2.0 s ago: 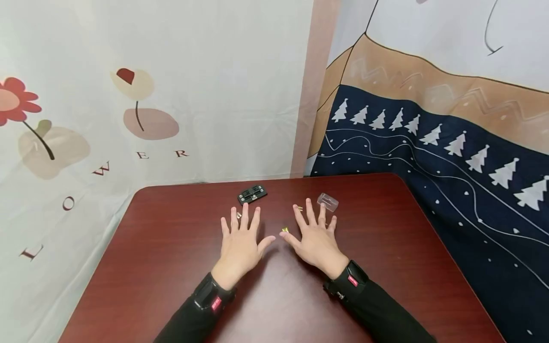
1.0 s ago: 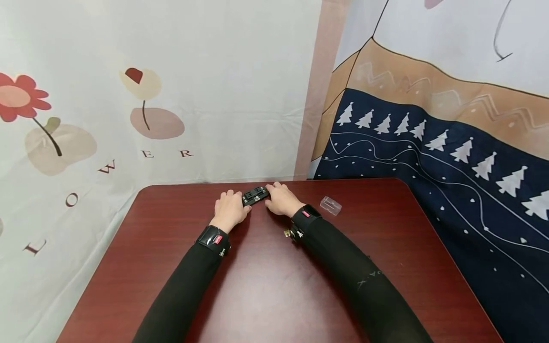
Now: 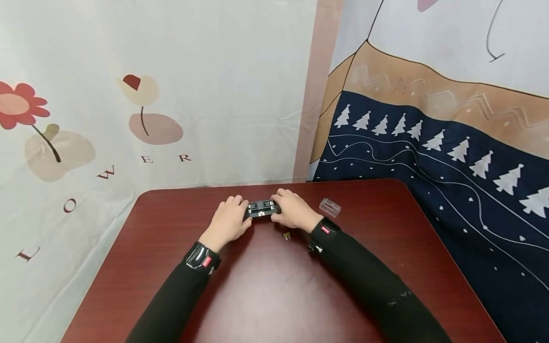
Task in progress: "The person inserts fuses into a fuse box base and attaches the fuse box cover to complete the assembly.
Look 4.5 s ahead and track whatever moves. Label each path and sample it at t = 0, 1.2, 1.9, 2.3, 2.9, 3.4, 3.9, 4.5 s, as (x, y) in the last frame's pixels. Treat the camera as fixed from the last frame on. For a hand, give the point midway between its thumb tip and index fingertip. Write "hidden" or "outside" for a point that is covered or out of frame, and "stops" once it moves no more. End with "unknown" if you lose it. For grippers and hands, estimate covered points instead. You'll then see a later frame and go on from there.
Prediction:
black fuse box base: (262, 209) (280, 248) stops
left hand: (249, 213) (268, 250) (270, 251) (271, 252) (270, 251) (271, 252) stops
right hand: (273, 208) (293, 251) (297, 242) (292, 232) (286, 234) (289, 235) (290, 234) (287, 240)

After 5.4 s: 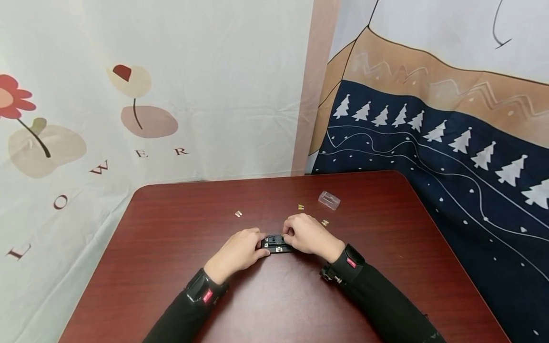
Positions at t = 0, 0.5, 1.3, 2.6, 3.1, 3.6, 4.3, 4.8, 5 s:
right hand: (286, 238) (286, 238) (288, 227) (329, 225) (322, 223) (323, 224) (322, 222) (318, 218) (315, 218)

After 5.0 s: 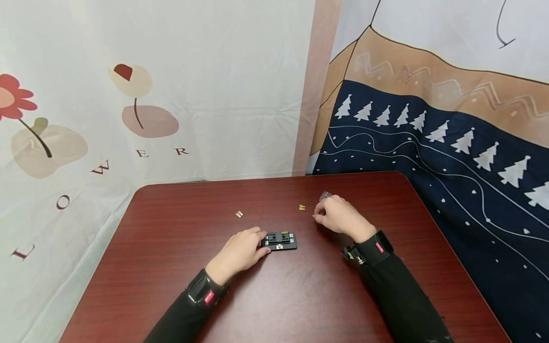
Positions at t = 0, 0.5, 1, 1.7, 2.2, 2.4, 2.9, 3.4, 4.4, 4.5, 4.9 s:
small yellow blade fuse: (316, 220) (305, 220) (292, 228) (286, 235) stops
right hand: (316, 218) (305, 220) (294, 230) (288, 240) (287, 241) (286, 241) (287, 242) (288, 242) (305, 215) (305, 213) (302, 209)

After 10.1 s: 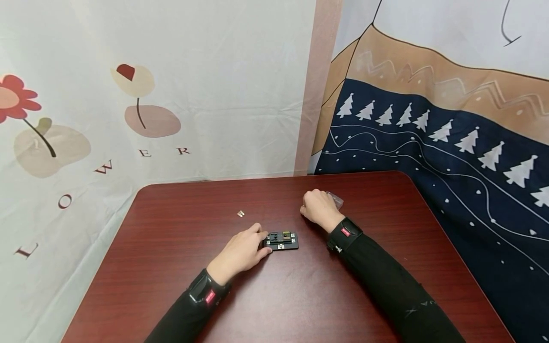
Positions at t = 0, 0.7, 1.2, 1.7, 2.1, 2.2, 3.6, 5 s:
small yellow blade fuse: (303, 206) (303, 206) (303, 206) (303, 206) (303, 207) (303, 207) (285, 218) (273, 230)
right hand: (308, 210) (307, 211) (307, 211) (306, 211) (306, 212) (307, 212) (286, 220) (277, 233)

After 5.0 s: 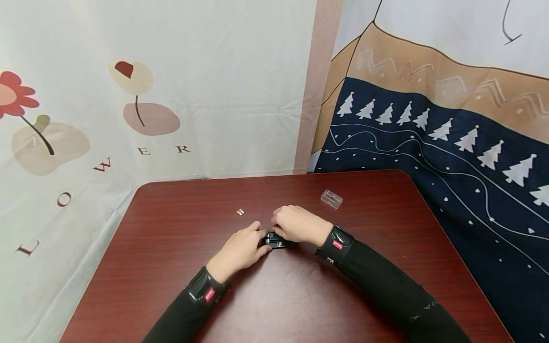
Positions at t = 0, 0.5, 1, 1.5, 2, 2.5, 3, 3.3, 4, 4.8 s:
left hand: (271, 244) (271, 243) (272, 244) (271, 244) (271, 243) (272, 243) (272, 242) (271, 242) (268, 239) (238, 211)
right hand: (276, 231) (274, 233) (275, 234) (274, 235) (276, 233) (287, 238) (291, 242) stops

